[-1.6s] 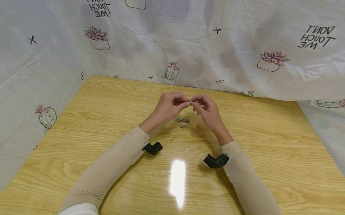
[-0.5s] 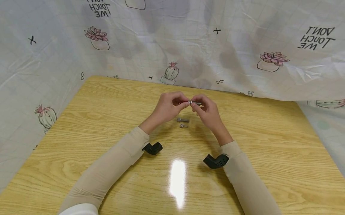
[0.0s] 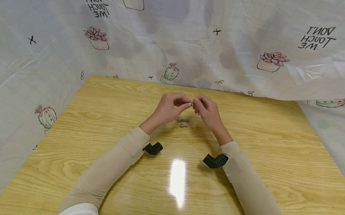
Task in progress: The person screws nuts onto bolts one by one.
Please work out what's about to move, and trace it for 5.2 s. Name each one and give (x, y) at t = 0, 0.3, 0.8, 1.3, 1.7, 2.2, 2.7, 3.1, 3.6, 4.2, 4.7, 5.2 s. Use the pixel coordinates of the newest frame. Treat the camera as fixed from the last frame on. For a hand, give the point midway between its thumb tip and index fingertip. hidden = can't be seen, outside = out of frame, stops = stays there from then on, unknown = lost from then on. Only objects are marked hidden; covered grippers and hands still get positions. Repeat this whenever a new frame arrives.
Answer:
long silver bolt: (192, 104) (195, 102) (193, 104) (195, 103) (192, 103) (194, 103) (190, 101) (188, 99) (187, 101) (185, 105) (182, 112) (180, 115)
silver hex nut: (192, 104) (190, 101) (193, 104) (191, 102) (192, 103) (191, 102) (188, 101) (184, 99) (183, 101) (181, 105) (179, 111) (177, 114)
left hand: (190, 105) (188, 102) (191, 104) (189, 103) (189, 104) (189, 103) (185, 103) (182, 100) (181, 101) (179, 105) (176, 112) (175, 114)
right hand: (192, 102) (189, 102) (193, 104) (190, 102) (191, 102) (190, 102) (190, 102) (193, 100) (191, 102) (189, 107) (185, 114) (184, 115)

